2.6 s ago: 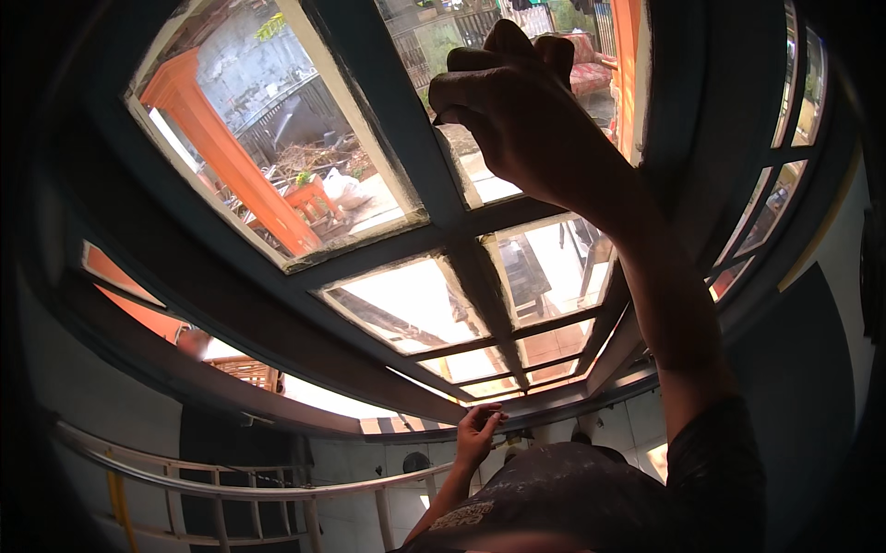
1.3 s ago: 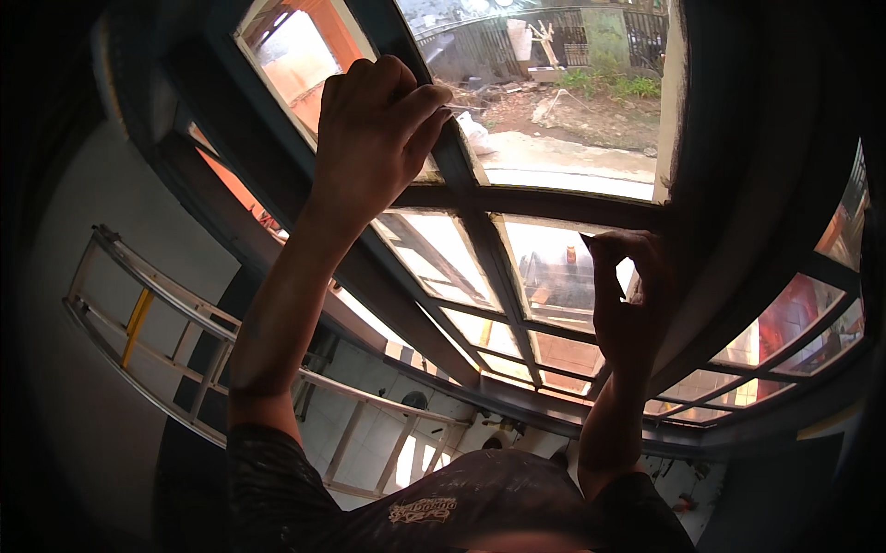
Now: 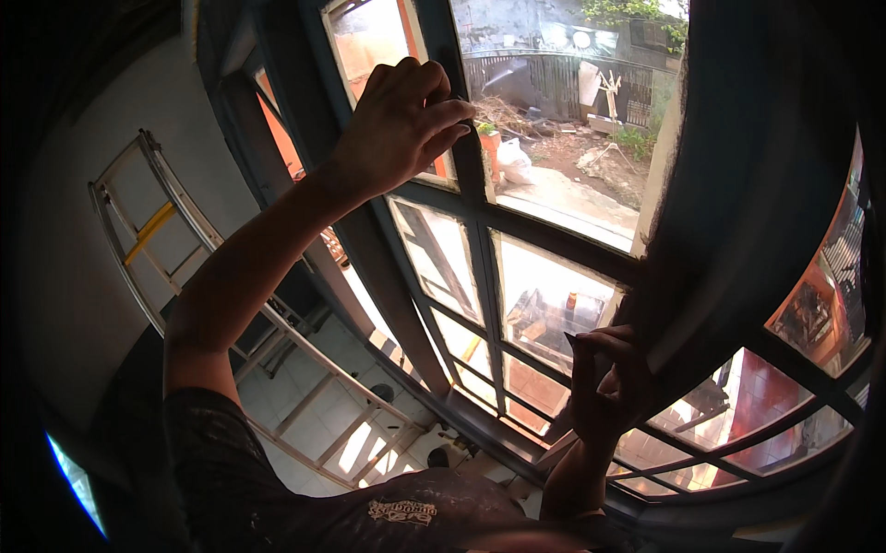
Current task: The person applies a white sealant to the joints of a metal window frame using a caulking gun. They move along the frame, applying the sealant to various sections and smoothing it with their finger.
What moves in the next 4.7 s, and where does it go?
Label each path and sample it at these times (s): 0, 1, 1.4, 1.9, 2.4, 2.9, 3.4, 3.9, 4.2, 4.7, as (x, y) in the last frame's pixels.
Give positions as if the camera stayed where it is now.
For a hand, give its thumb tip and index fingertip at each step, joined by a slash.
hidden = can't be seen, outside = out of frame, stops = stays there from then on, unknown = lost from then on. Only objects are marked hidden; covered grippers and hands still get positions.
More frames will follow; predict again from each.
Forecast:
left hand: (465, 134)/(471, 111) (463, 217)/(469, 215) (466, 151)/(459, 128) (475, 132)/(468, 125) (450, 154)/(438, 133) (472, 138)/(463, 126) (481, 147)/(474, 132) (467, 163)/(456, 156) (458, 162)/(451, 147) (477, 148)/(474, 142)
right hand: (577, 343)/(582, 341) (560, 325)/(562, 321) (518, 147)/(518, 140) (518, 140)/(511, 129) (495, 136)/(491, 125) (507, 144)/(481, 121) (516, 144)/(496, 126) (515, 146)/(495, 129) (507, 154)/(491, 138) (510, 140)/(498, 130)

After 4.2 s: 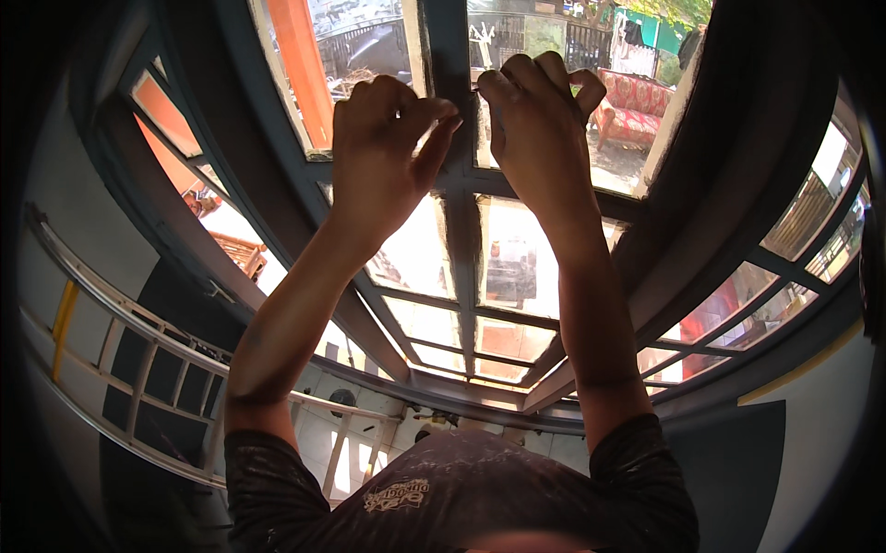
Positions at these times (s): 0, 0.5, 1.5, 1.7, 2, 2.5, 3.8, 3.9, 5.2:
left hand: (449, 125)/(446, 108) (464, 108)/(466, 101) (408, 343)/(401, 335) (402, 375)/(404, 377) (350, 454)/(359, 462) (399, 463)/(393, 460) (583, 186)/(580, 185) stops
right hand: (502, 112)/(486, 95) (512, 97)/(505, 86) (562, 274)/(560, 272) (535, 335)/(534, 336) (500, 380)/(501, 375) (524, 369)/(525, 360) (546, 362)/(548, 349) (546, 360)/(548, 347) (549, 346)/(552, 332)

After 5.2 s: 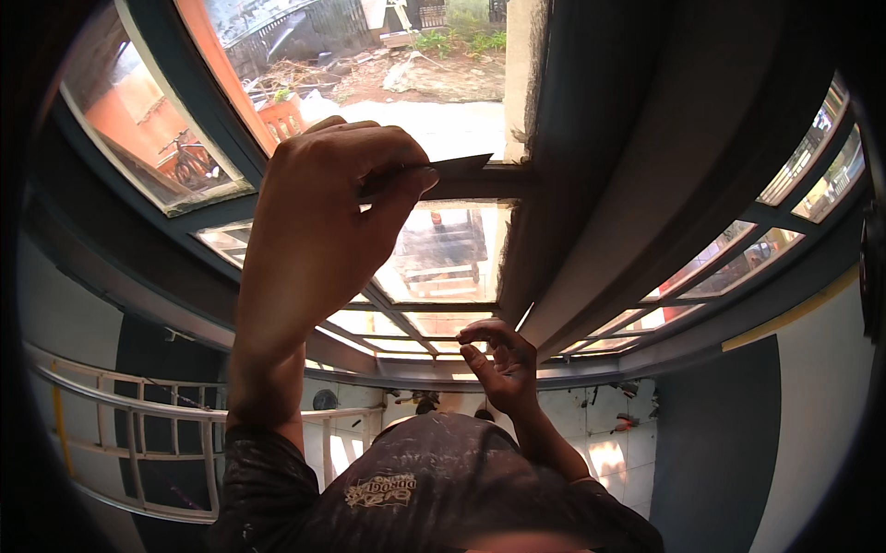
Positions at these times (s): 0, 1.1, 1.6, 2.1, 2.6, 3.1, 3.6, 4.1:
thin dark cutter blade: (454, 166) (481, 158) (422, 207) (377, 248) (345, 279) (365, 328) (374, 369) (401, 388)
long masking tape strip: (519, 76) (519, 76) (519, 76) (519, 76) (519, 76) (532, 54) outside hidden
left hand: (417, 170)/(413, 165) (447, 161)/(438, 160) (437, 164)/(445, 146) (380, 161)/(376, 151) (332, 288)/(324, 285) (358, 326)/(352, 323) (365, 357)/(358, 357) (389, 388)/(384, 392)
right hand: (463, 351)/(464, 334) (447, 351)/(445, 337) (452, 350)/(452, 337) (476, 318)/(489, 306) (529, 168)/(539, 172) (543, 167)/(553, 167) (621, 130)/(611, 105) unknown

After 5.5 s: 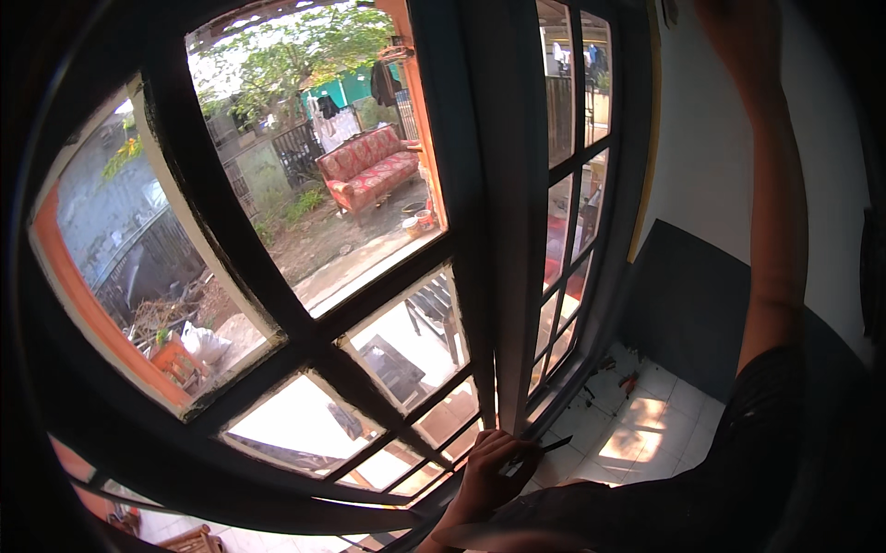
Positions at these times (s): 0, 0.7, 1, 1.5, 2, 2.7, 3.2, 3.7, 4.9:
thin dark cutter blade: (551, 447) (636, 449) (643, 436) (623, 449) (616, 446) (610, 442) (528, 482) (411, 524) (380, 505)
long masking tape strip: hidden (669, 359) (694, 326) hidden hidden hidden hidden hidden hidden
left hand: (535, 456)/(537, 447) (625, 457)/(628, 450) (633, 444)/(637, 437) (617, 460)/(617, 455) (614, 457)/(611, 455) (609, 455)/(603, 454) (537, 494)/(531, 495) (421, 532)/(415, 530) (386, 517)/(383, 513)

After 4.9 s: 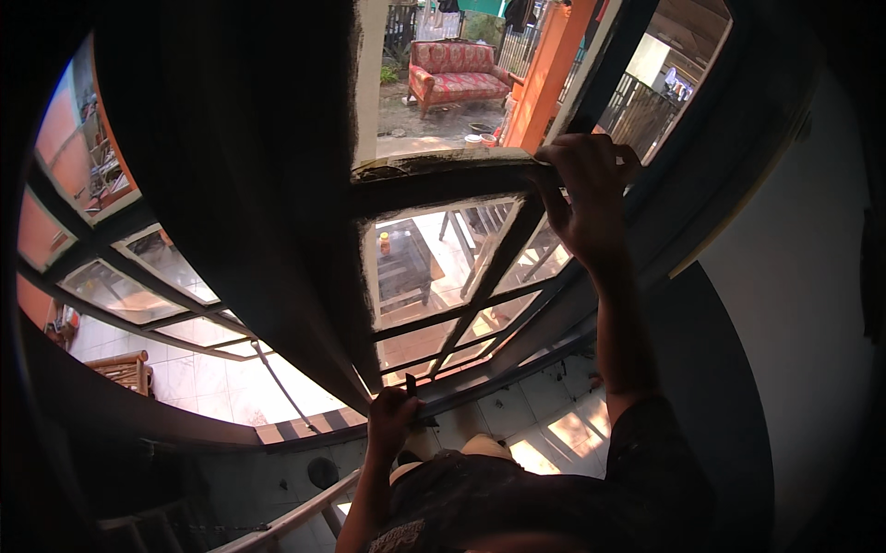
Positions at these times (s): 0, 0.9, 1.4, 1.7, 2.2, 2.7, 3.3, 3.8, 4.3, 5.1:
thin dark cutter blade: (411, 386) (406, 403) (370, 413) (367, 416) (362, 421) (357, 426) (404, 391) (477, 378) (545, 361) (466, 436)
short paint-stained masking tape strip: (443, 160) (437, 165) (431, 280) (401, 291) (416, 414) (415, 408) (523, 399) (560, 393) hidden hidden
left hand: (414, 401)/(409, 396) (411, 419)/(406, 415) (391, 415)/(403, 391) (389, 346)/(408, 317) (432, 449)/(430, 400) (374, 425)/(389, 397) (417, 412)/(445, 402) (502, 377)/(517, 366) (543, 368)/(549, 362) (471, 441)/(473, 431)
right hand: (538, 172)/(544, 160) (521, 166)/(525, 163) (453, 341)/(467, 343) (453, 401)/(466, 397) (428, 373)/(405, 343) (412, 396)/(400, 388) (555, 374)/(546, 360) (550, 399)/(552, 391) (643, 369)/(637, 373) (613, 345)/(618, 333)

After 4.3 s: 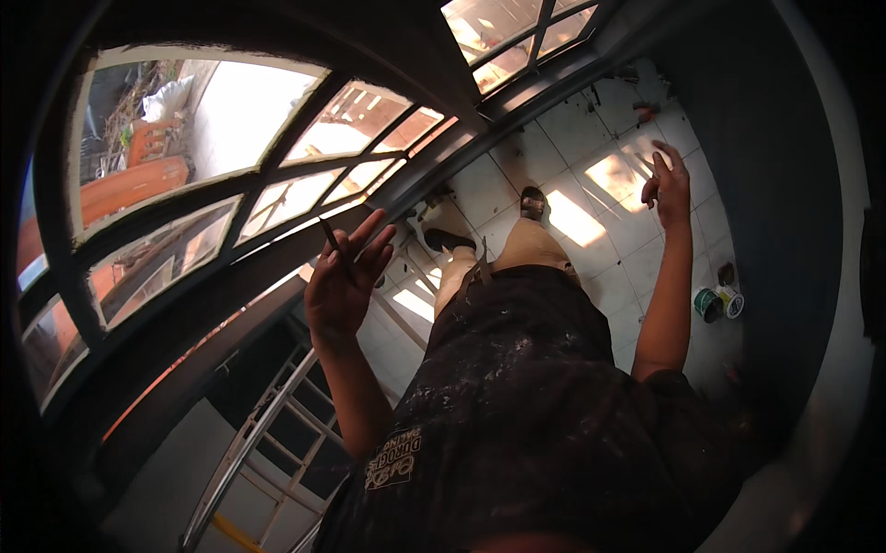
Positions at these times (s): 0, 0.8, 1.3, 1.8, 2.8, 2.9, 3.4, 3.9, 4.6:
thin dark cutter blade: (332, 241) (325, 314) (294, 232) (281, 243) (262, 251) (264, 245) (274, 245) (276, 238) (282, 242)
left hand: (327, 256)/(348, 233) (328, 321)/(333, 305) (298, 247)/(303, 241) (284, 258)/(293, 250) (268, 266)/(277, 257) (269, 260)/(279, 253) (277, 258)/(287, 252) (281, 253)/(289, 245) (286, 256)/(294, 248)
right hand: (658, 152)/(650, 154) (613, 93)/(623, 72) (618, 2)/outside unknown

